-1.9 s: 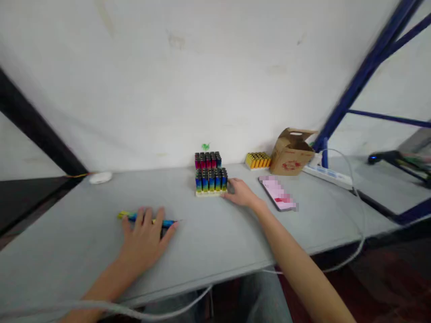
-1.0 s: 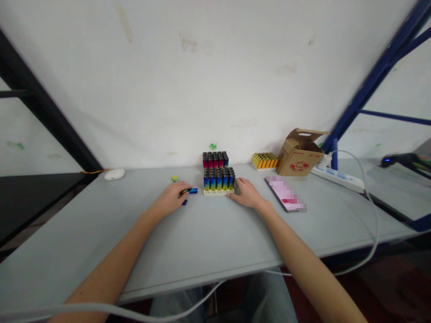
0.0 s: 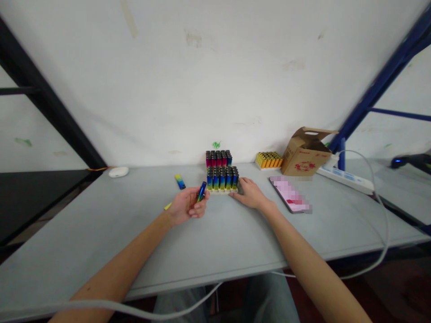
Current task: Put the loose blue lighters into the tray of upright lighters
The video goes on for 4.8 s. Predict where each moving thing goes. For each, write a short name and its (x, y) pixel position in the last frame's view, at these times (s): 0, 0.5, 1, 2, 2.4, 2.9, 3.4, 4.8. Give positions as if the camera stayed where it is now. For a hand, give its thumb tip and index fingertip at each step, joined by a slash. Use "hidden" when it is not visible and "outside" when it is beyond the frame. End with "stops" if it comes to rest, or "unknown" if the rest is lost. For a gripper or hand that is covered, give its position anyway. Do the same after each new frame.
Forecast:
blue and yellow lighter: (201, 194) (195, 186) (191, 187) (192, 189) (198, 190) (208, 191) (213, 192) (220, 185)
left hand: (203, 189)/(207, 197) (203, 188)/(203, 182) (193, 176)/(191, 195) (194, 179)/(193, 195) (200, 182)/(204, 189) (214, 195)/(216, 192) (218, 198)/(220, 196) (206, 206)/(212, 194)
right hand: (230, 193)/(235, 183) (230, 193)/(235, 185) (231, 193)/(235, 184) (231, 193)/(235, 184) (231, 193)/(235, 184) (235, 180)/(232, 173) (218, 189)/(217, 185) (224, 185)/(222, 182)

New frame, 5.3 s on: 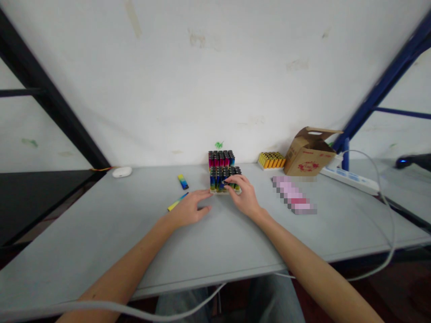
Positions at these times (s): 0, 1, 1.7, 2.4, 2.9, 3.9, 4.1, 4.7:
blue and yellow lighter: (223, 185) (214, 185) hidden hidden hidden hidden hidden hidden
blue and yellow lighter: (183, 182) (183, 182) (183, 182) (183, 182) (181, 186) (217, 201) (214, 199) (218, 190)
left hand: (210, 207)/(215, 196) (207, 202)/(211, 198) (214, 206)/(212, 192) (206, 198)/(206, 187) (176, 190)/(185, 186) (222, 206)/(221, 200) (220, 202)/(218, 200) (222, 198)/(223, 205)
right hand: (227, 185)/(224, 183) (221, 184)/(212, 179) unknown

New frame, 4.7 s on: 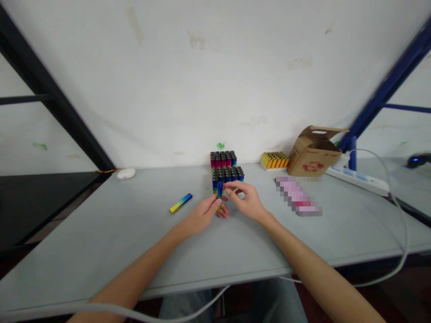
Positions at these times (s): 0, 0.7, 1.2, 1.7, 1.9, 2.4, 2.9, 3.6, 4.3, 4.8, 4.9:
blue and yellow lighter: (220, 192) (205, 188) (190, 186) (193, 189) (199, 192) (200, 192) (200, 193) (207, 191) (217, 195) (232, 184) (230, 184)
left hand: (224, 199)/(226, 206) (215, 192)/(209, 188) (197, 182)/(200, 183) (195, 180)/(196, 194) (200, 184)/(201, 196) (200, 179)/(204, 196) (198, 175)/(204, 197) (210, 189)/(212, 192) (224, 205)/(226, 202) (211, 195)/(211, 191) (207, 195)/(208, 191)
right hand: (226, 190)/(221, 188) (239, 179)/(234, 184) (260, 176)/(265, 170) (251, 179)/(253, 174) (251, 179)/(253, 174) (250, 179)/(253, 174) (249, 180)/(251, 176) (253, 175)/(253, 170) (223, 195)/(220, 189) (233, 183)/(232, 181) (232, 183)/(230, 182)

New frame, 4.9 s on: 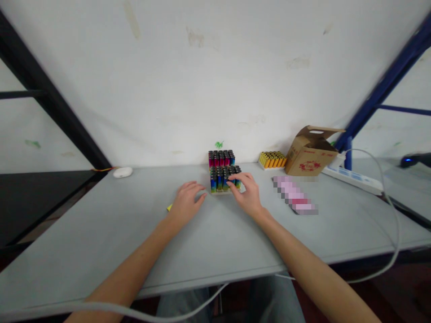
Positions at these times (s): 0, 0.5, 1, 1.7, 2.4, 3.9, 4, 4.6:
blue and yellow lighter: (170, 207) (170, 207) (170, 207) (187, 197) (195, 202) (210, 196) (210, 196) (197, 190)
left hand: (205, 194)/(206, 191) (207, 201)/(213, 193) (205, 201)/(213, 194) (193, 196)/(191, 196) (198, 205)/(193, 202) (220, 202)/(212, 195) (219, 201)/(210, 196) (210, 186)/(208, 189)
right hand: (230, 182)/(228, 181) (225, 184)/(223, 182) (226, 183)/(223, 180) (225, 185)/(222, 182) (226, 188)/(225, 176) (219, 194)/(216, 198) (224, 191)/(221, 195) (234, 195)/(236, 179)

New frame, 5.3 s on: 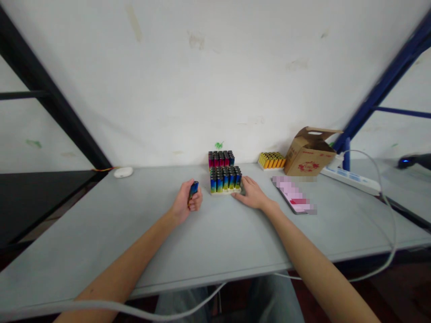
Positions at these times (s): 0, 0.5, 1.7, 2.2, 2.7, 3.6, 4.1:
blue and yellow lighter: (193, 190) (196, 193) (198, 193) (204, 189) (213, 196) (233, 180) (225, 183)
left hand: (197, 179)/(193, 198) (198, 181)/(195, 201) (199, 182)/(199, 200) (210, 187)/(210, 187) (220, 199)/(223, 200) (208, 184)/(207, 188) (208, 188)/(206, 190)
right hand: (233, 194)/(237, 179) (233, 194)/(239, 179) (233, 194)/(240, 179) (236, 185)/(245, 167) (222, 191)/(217, 187) (235, 177)/(235, 176) (228, 181)/(226, 180)

